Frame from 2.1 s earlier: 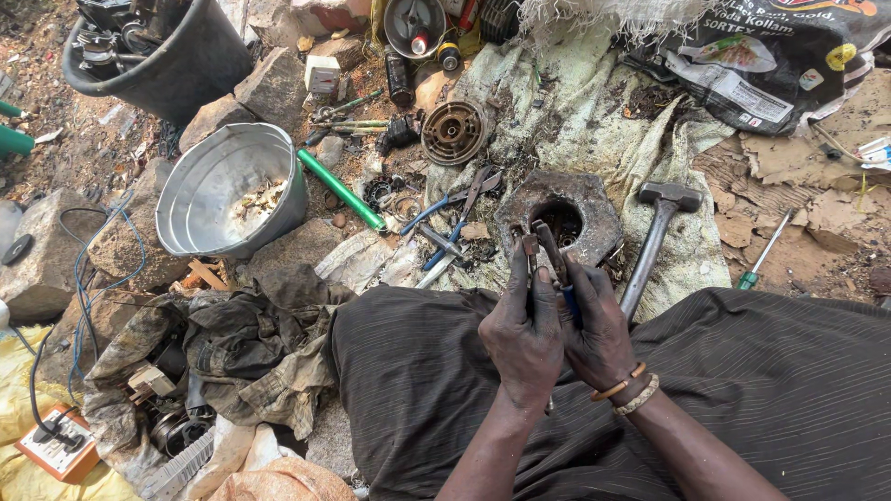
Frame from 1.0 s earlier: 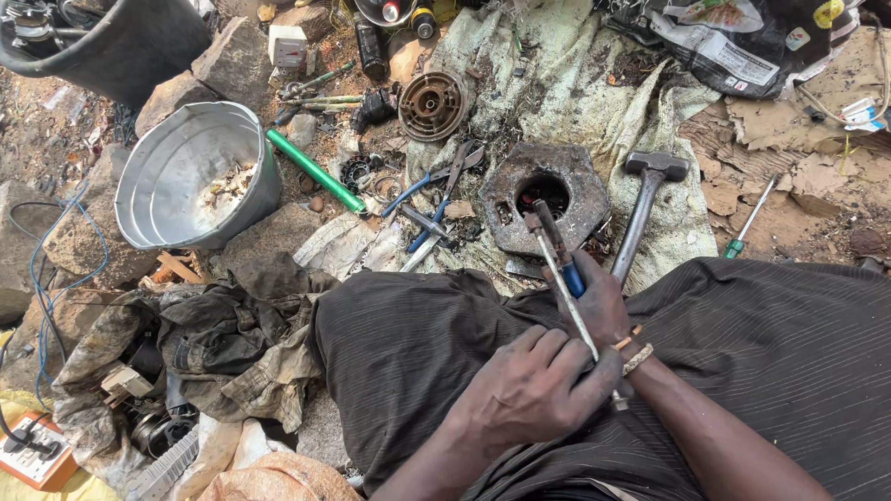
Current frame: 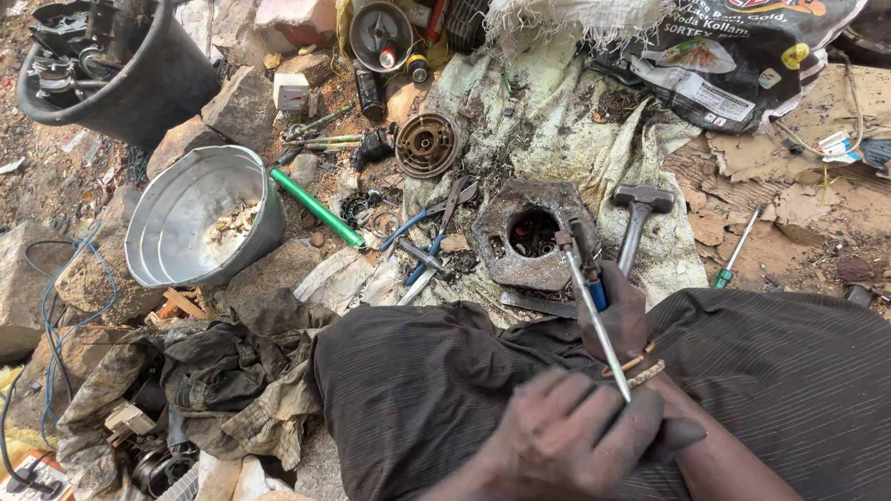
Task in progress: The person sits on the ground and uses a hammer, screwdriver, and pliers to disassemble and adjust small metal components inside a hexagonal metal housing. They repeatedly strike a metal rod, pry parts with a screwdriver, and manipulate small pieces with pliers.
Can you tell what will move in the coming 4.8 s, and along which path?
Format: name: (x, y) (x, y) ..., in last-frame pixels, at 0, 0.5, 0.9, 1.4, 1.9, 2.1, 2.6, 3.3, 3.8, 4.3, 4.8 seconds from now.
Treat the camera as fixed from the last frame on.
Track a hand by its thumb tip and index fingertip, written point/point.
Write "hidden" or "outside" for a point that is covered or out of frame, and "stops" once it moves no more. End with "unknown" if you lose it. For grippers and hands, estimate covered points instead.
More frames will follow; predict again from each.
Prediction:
blue-handled pliers: (592, 278) (607, 294) (588, 274) (555, 293) (564, 282) (576, 277) (556, 280) (541, 302) (567, 294) (679, 260) (794, 226)
thin metal rod: (596, 317) (539, 294) (490, 269) (500, 231) (474, 255) (463, 250) (213, 218) (495, 241) (124, 444) (452, 238) (492, 243)
left hand: (649, 414)/(637, 388) (504, 253)/(505, 276) (522, 302)/(522, 318) (512, 258)/(518, 276) (490, 273)/(501, 286) (482, 291)/(487, 288) (264, 250)/(284, 254) (485, 290)/(481, 283) (137, 443)/(170, 415) (439, 284)/(445, 277) (487, 269)/(482, 266)
right hand: (580, 288)/(587, 278) (564, 291)/(572, 288) (561, 286)/(571, 296) (541, 302)/(551, 291) (546, 298)/(558, 290) (555, 291)/(566, 293) (538, 298)/(551, 299) (530, 312)/(544, 293) (561, 274)/(563, 265) (783, 225)/(776, 224) (780, 223)/(783, 220)

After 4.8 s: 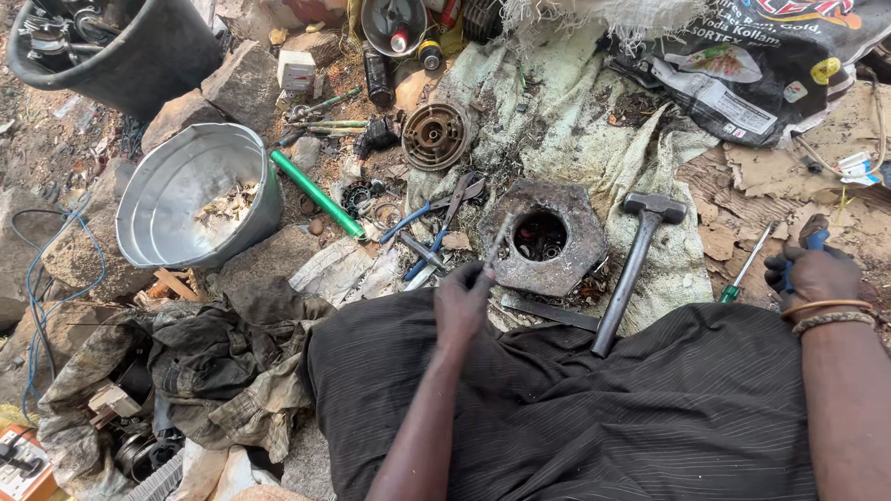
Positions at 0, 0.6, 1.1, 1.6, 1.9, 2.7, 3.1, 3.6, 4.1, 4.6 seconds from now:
blue-handled pliers: (807, 248) (834, 248) (829, 235) (769, 239) stops
thin metal rod: (497, 244) (384, 242) stops
black printed sack of fan blades: (759, 67) (759, 67) (759, 67) (759, 67) outside (888, 29) outside outside outside hidden
left hand: (492, 271)/(486, 267) (452, 249)/(439, 237) (495, 186)/(476, 193) (503, 184)/(486, 196) (510, 186)/(488, 195) (506, 181)/(485, 192) (493, 178)/(476, 188) (513, 146)/(504, 161) (630, 167)/(627, 181) (705, 166)/(728, 189)
right hand: (793, 242)/(795, 240) (793, 247)/(813, 254) (757, 223)/(793, 218) (823, 66)/(866, 75) (802, 13)/(822, 44) (632, 190)/(634, 210) (650, 187)/(654, 209) outside (877, 105)/outside (872, 119)/(846, 124)

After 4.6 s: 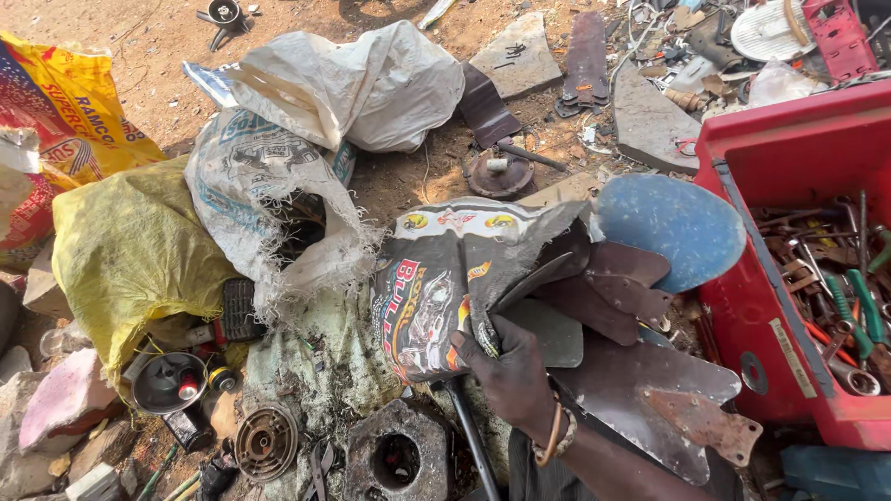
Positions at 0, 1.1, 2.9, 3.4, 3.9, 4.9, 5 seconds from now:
black printed sack of fan blades: (473, 292) (532, 269) (476, 223) stops
frayed white woven sack: (278, 209) (278, 209) (267, 228) (282, 229) (268, 253) (256, 244) (256, 244)
left hand: (439, 366)/(468, 355) (463, 317)/(491, 294) (340, 441)/(342, 447) stops
right hand: (459, 338)/(456, 340) (528, 343)/(531, 319) (213, 193)/(221, 187) (292, 213)/(316, 215) (267, 220)/(268, 209) (353, 333)/(356, 318) (356, 344)/(360, 326)

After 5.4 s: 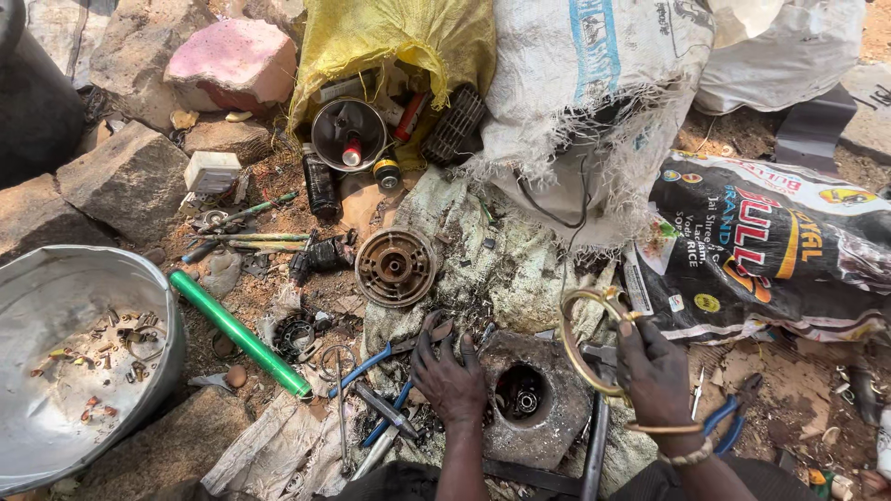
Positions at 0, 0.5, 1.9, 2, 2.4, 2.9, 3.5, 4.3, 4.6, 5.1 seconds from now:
grey cord with white plug: (557, 212) (557, 212) (557, 212) (557, 212) (557, 212) (557, 206) (548, 303) (518, 394) (516, 357) (486, 211)
left hand: (465, 337)/(446, 337) (447, 390)/(433, 380) (405, 417)/(406, 407) (409, 425)/(421, 429) (467, 391)/(448, 385) (487, 365)/(450, 354) (481, 374)/(451, 364) outside/(556, 488) outside (140, 434)/(117, 396)
right hand: (628, 336)/(613, 346) (600, 409)/(605, 406) unknown

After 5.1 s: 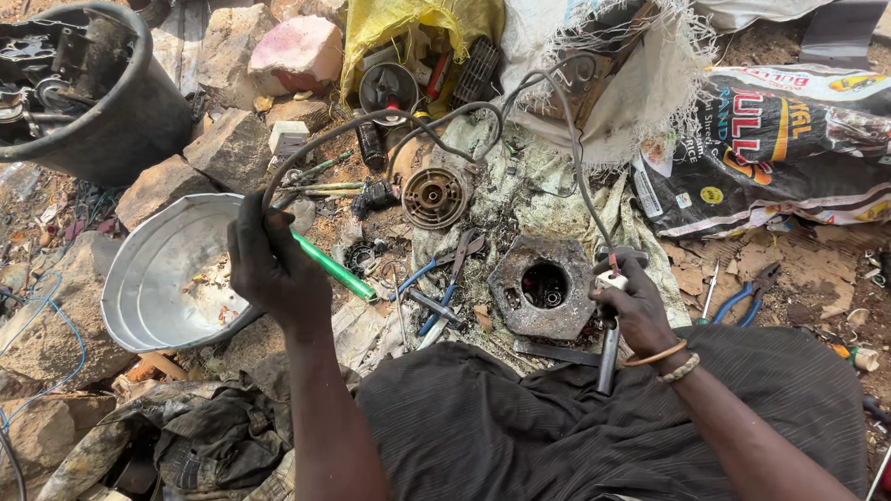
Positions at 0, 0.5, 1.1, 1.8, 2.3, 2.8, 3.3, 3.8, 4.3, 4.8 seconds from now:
grey cord with white plug: (498, 118) (506, 268) (531, 246) (494, 238) (491, 243) (494, 233) (493, 240) (503, 241) (503, 240) (527, 245)
green-handled screwdriver: (709, 296) (709, 296) (709, 296) (709, 296) (717, 291) (752, 265) (618, 384) (597, 376) (592, 370) (580, 369)
left hand: (277, 213)/(264, 191) (497, 363)/(509, 380) (550, 372)/(577, 361) (489, 351)/(508, 358) (489, 350)/(510, 354) (496, 336)/(513, 346) (498, 336)/(514, 343) (503, 335)/(516, 341) (503, 335)/(513, 338) (509, 339)/(521, 351)
right hand: (600, 292)/(596, 277) (518, 433)/(514, 415) (593, 369)/(553, 388) (646, 308)/(656, 305) (687, 320)/(717, 292) (754, 255)/(779, 238) (634, 422)/(623, 386) (630, 409)/(621, 378) (622, 398)/(610, 367) (605, 395)/(586, 362)

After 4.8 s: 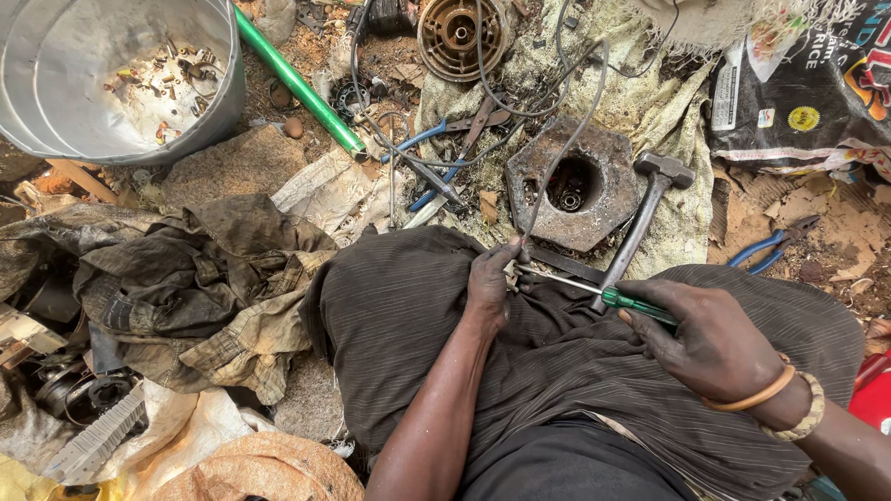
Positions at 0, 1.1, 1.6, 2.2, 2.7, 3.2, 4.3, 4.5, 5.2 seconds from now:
grey cord with white plug: (574, 132) (569, 132) (600, 143) (597, 135) (596, 123) (584, 113) (580, 119) (586, 124) (578, 126)
green-handled screwdriver: (601, 292) (593, 284) (605, 281) (584, 277) (580, 278) (578, 269) (581, 272) (595, 272) (592, 270)
left hand: (514, 239)/(524, 254) (507, 237)/(520, 254) (520, 243)/(531, 260) (513, 240)/(525, 249) (509, 235)/(521, 246) (498, 235)/(511, 247) stops
right hand: (624, 327)/(610, 286) (599, 299)/(600, 280) (625, 301)/(605, 264) (617, 302)/(600, 269) (603, 310)/(584, 276) (609, 293)/(604, 267) (613, 287)/(630, 265) (622, 295)/(611, 260) (616, 288)/(617, 270)

